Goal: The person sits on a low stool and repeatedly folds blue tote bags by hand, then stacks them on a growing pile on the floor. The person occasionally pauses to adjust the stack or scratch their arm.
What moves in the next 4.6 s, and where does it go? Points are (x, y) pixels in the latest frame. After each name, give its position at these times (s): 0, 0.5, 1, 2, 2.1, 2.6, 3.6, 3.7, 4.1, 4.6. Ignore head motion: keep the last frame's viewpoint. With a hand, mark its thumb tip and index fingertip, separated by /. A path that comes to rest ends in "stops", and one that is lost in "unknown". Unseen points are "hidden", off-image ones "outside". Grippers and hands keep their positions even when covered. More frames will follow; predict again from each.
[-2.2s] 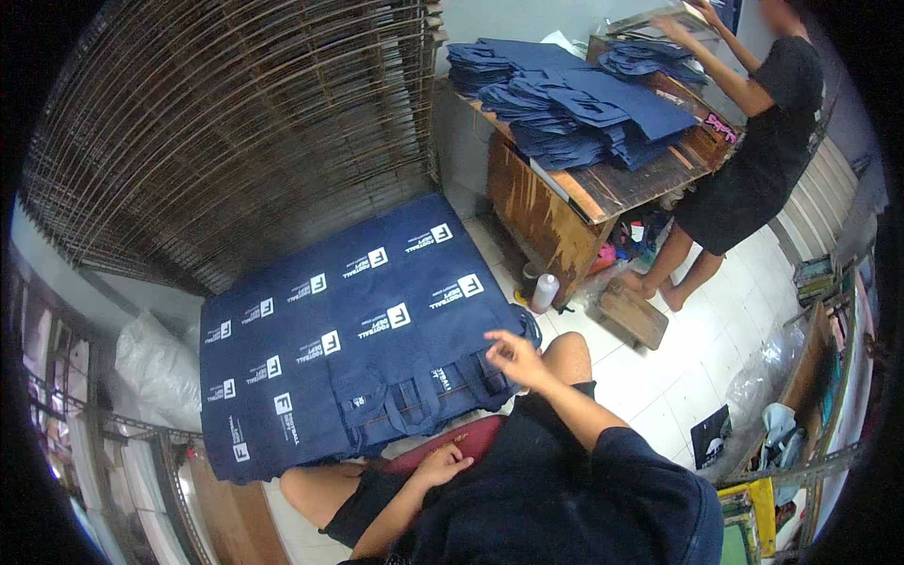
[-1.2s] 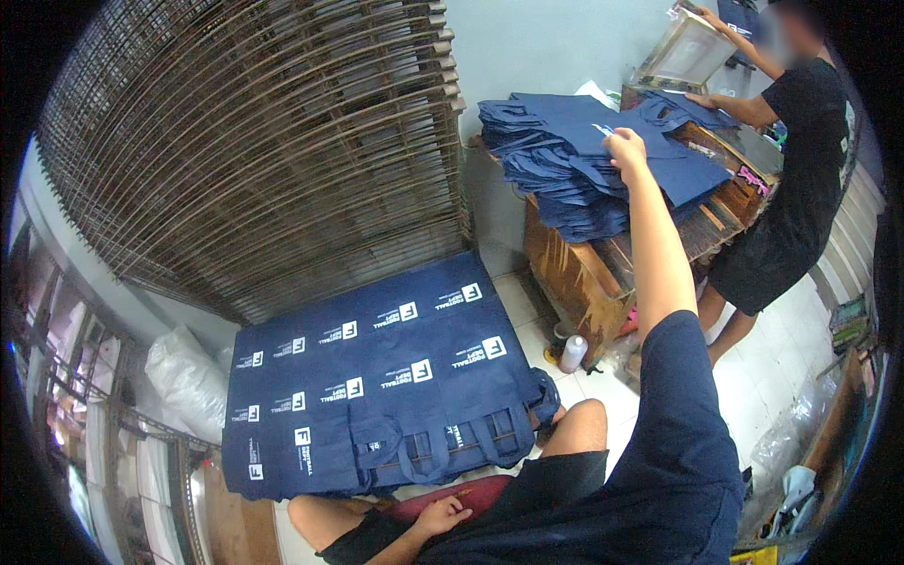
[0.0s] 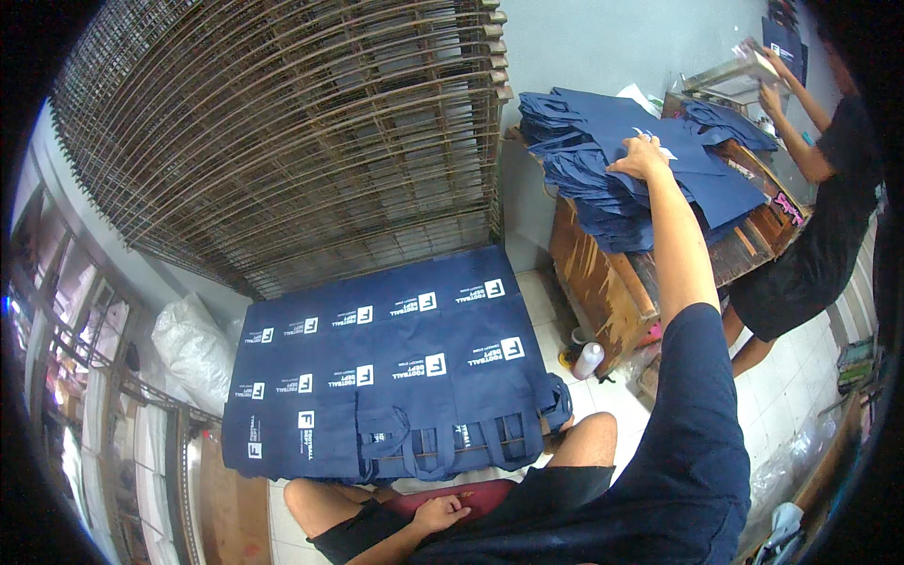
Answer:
navy tote bag with white logo: (636, 134) (636, 128) (670, 255) (383, 434) (382, 430) stops
left hand: (470, 511)/(456, 511) (478, 506)/(466, 506) (433, 348)/(530, 319) (337, 450)/(326, 437) (339, 451)/(331, 443) (333, 460)/(330, 452) (328, 460)/(315, 449) (332, 458)/(319, 447) (389, 481)/(379, 463) (407, 489)/(404, 463)
right hand: (615, 168)/(627, 148) (662, 89)/(660, 81) (806, 158)/(817, 135) (491, 405)/(490, 398) (491, 410)/(492, 401) (487, 410)/(487, 401) (615, 281)/(619, 275) (676, 205)/(679, 200) (684, 169)/(684, 154) (686, 153)/(688, 158)

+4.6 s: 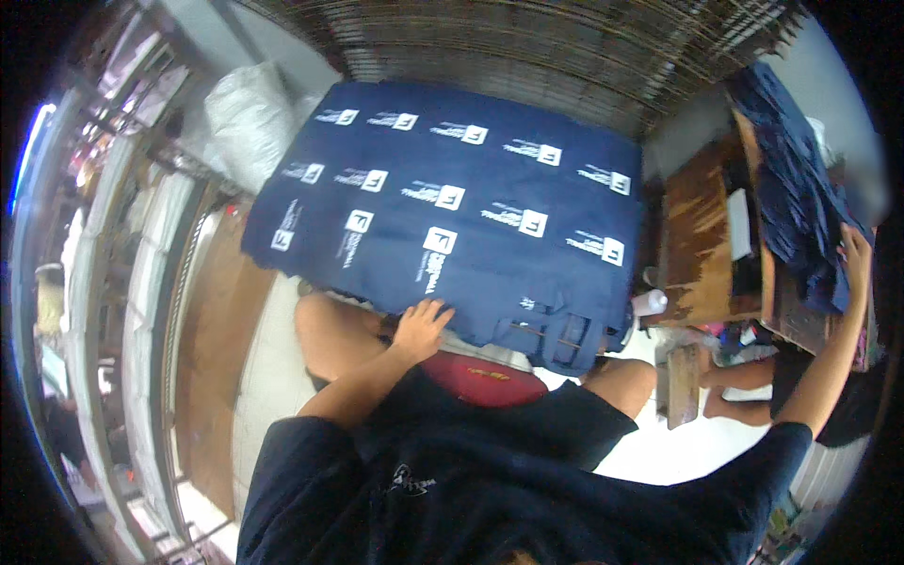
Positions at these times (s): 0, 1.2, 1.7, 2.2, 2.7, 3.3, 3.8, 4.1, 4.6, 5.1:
navy tote bag with white logo: (836, 219) (682, 312) (544, 287) (535, 285) (533, 286) (514, 287) stops
navy tote bag with white logo: hidden hidden hidden hidden hidden hidden (858, 236) (855, 242) (838, 229) (874, 318)
hinged wire drying shelf: (523, 49) (523, 49) (523, 49) (523, 49) (523, 49) (523, 49) (523, 49) outside (469, 186) (457, 204)
left hand: (441, 338)/(454, 309) (560, 289)/(589, 286) (483, 293)/(478, 299) (465, 315)/(449, 303) (462, 319)/(442, 302) (517, 73)/(495, 66) outside outside (440, 263)/(438, 264) (480, 297)/(468, 297)
right hand: (848, 232)/(845, 236) (812, 368)/(809, 333) (653, 326)/(652, 317) (629, 334)/(636, 330) (629, 337)/(645, 334) (810, 333)/(819, 330) (859, 255)/(850, 259) (849, 256)/(853, 272) (862, 250)/(858, 246) unknown

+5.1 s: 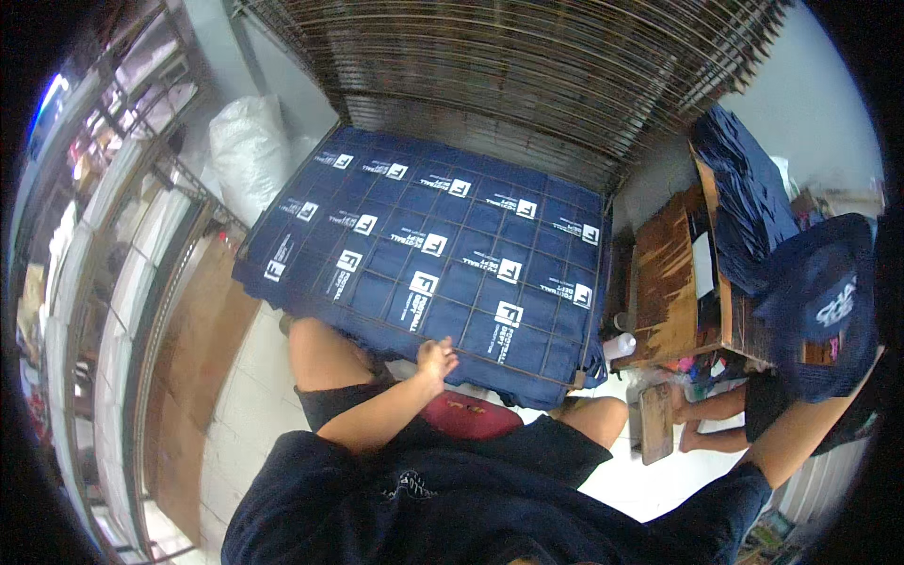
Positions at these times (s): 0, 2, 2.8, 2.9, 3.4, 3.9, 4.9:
navy tote bag with white logo: (823, 304) (331, 161) stops
left hand: (453, 339)/(442, 340) (468, 368)/(488, 348) (460, 373)/(474, 351) (457, 371)/(468, 349) (444, 383)/(454, 356) (453, 442)/(466, 417) (455, 418)/(441, 413)

